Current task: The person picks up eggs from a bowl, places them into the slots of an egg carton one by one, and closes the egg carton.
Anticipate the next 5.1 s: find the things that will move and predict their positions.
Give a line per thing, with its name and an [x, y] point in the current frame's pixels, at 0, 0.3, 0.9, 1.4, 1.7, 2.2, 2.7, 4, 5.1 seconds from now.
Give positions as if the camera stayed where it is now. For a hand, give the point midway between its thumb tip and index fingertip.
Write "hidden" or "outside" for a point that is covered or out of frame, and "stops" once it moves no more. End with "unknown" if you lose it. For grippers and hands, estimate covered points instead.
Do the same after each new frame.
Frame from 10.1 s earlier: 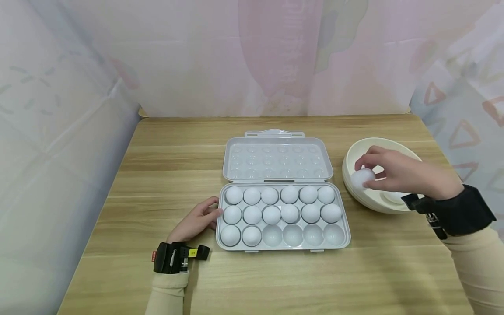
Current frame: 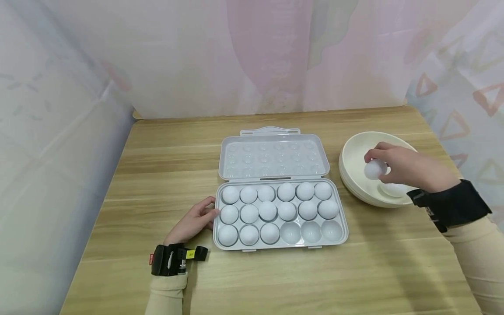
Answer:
white egg: [375, 170] [373, 171] [364, 177] [353, 185] [343, 192] [324, 203] [299, 217] [289, 233] [290, 232]
right hand: [367, 170] [364, 173] [357, 179] [346, 186] [336, 192] [315, 204] [294, 218] [284, 227] [320, 197]

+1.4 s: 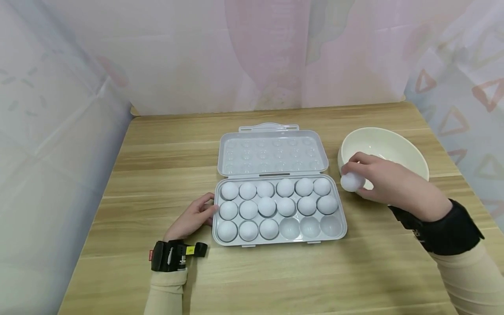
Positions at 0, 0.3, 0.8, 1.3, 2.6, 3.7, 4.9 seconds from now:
white egg: [352, 181] [342, 188] [322, 199] [298, 213] [288, 229] stops
right hand: [344, 182] [335, 188] [314, 200] [293, 214] [283, 223] [319, 193] [361, 163]

